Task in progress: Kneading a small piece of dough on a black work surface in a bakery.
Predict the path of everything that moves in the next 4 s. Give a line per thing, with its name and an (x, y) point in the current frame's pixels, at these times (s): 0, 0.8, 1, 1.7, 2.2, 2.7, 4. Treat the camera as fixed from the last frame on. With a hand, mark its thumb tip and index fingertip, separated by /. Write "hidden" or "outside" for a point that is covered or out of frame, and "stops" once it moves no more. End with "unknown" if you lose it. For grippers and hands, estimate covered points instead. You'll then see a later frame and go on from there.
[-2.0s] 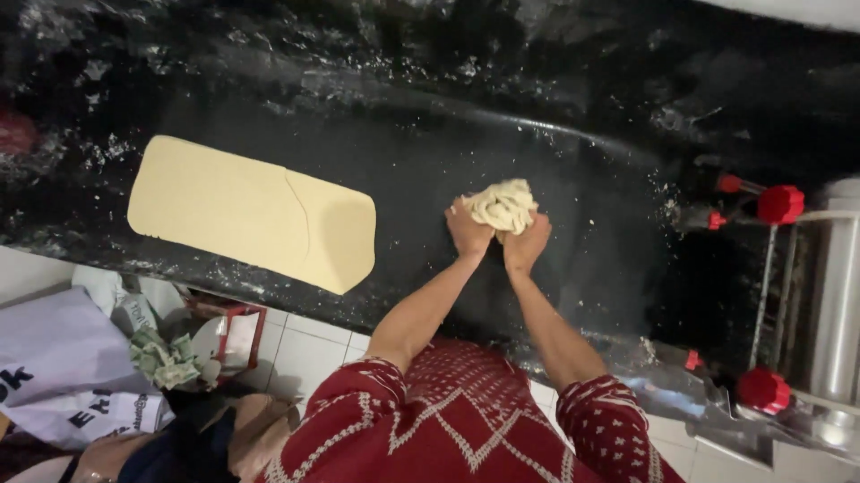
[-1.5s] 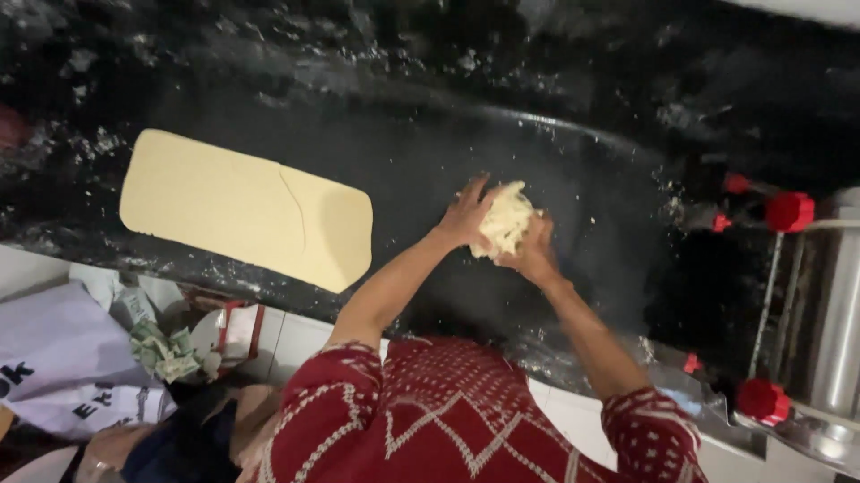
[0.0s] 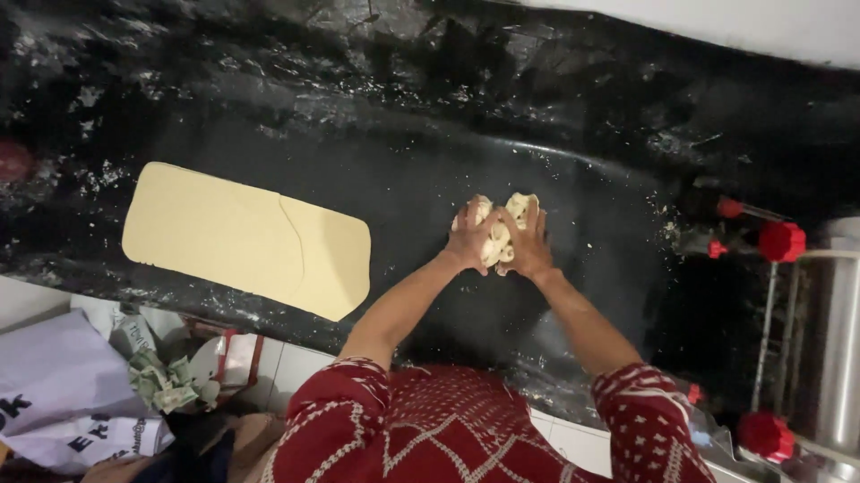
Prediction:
lump of pale dough scraps: (501, 232) (494, 232) (503, 226) (500, 229) (504, 230) (496, 254) (482, 261)
left hand: (489, 273)/(499, 210) (495, 227)/(477, 205) (486, 223)/(480, 198) (478, 260)/(487, 193) (485, 245)/(479, 206) (478, 248)/(477, 239) (505, 216)/(505, 197)
right hand: (502, 270)/(501, 209) (495, 222)/(522, 198) (509, 221)/(527, 206) (491, 270)/(514, 204) (499, 246)/(513, 197) (509, 253)/(524, 232) (497, 226)/(508, 235)

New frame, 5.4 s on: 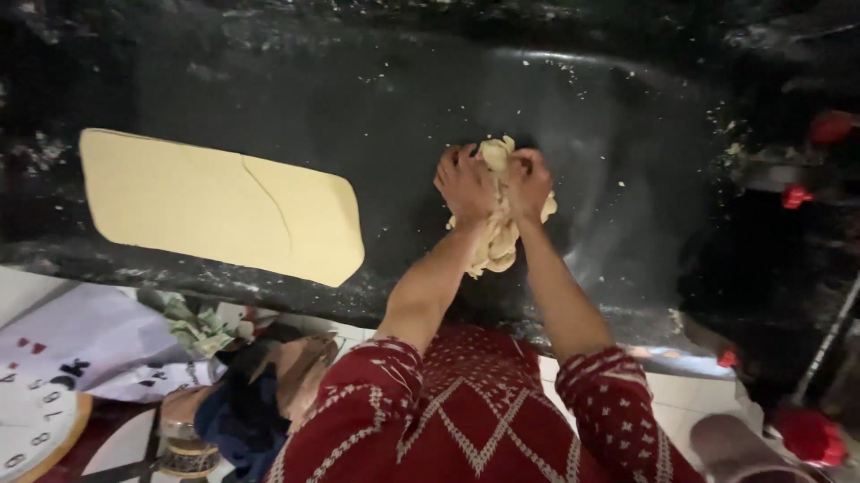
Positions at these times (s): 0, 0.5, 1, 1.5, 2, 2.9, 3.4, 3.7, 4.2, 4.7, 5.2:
left hand: (477, 158)/(473, 146) (484, 157)/(479, 141) (480, 191)/(460, 172) (474, 189)/(468, 167) (494, 222)/(448, 209) (476, 194)/(460, 191) (497, 227)/(451, 200) (501, 217)/(473, 198) (493, 227)/(471, 213) (488, 202)/(473, 197) (467, 201)/(456, 197)
right hand: (519, 159)/(518, 155) (517, 181)/(538, 179) (518, 189)/(534, 174) (490, 242)/(536, 230) (503, 231)/(518, 222) (507, 209)/(520, 208) (529, 204)/(559, 201) (491, 210)/(525, 199) (486, 216)/(516, 199) (479, 206)/(523, 188) (506, 225)/(541, 200)

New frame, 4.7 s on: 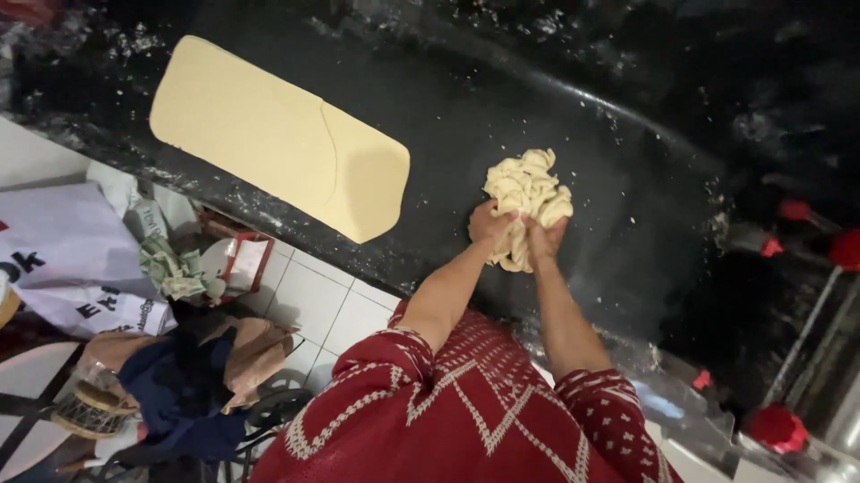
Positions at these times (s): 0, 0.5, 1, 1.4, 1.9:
left hand: (517, 211)/(503, 207) (502, 204)/(488, 203) (520, 213)/(498, 199) (517, 216)/(502, 205) (522, 204)/(481, 174)
right hand: (516, 205)/(554, 203) (531, 230)/(563, 221) (534, 210)/(550, 210) (517, 213)/(543, 208) (523, 217)/(550, 208)

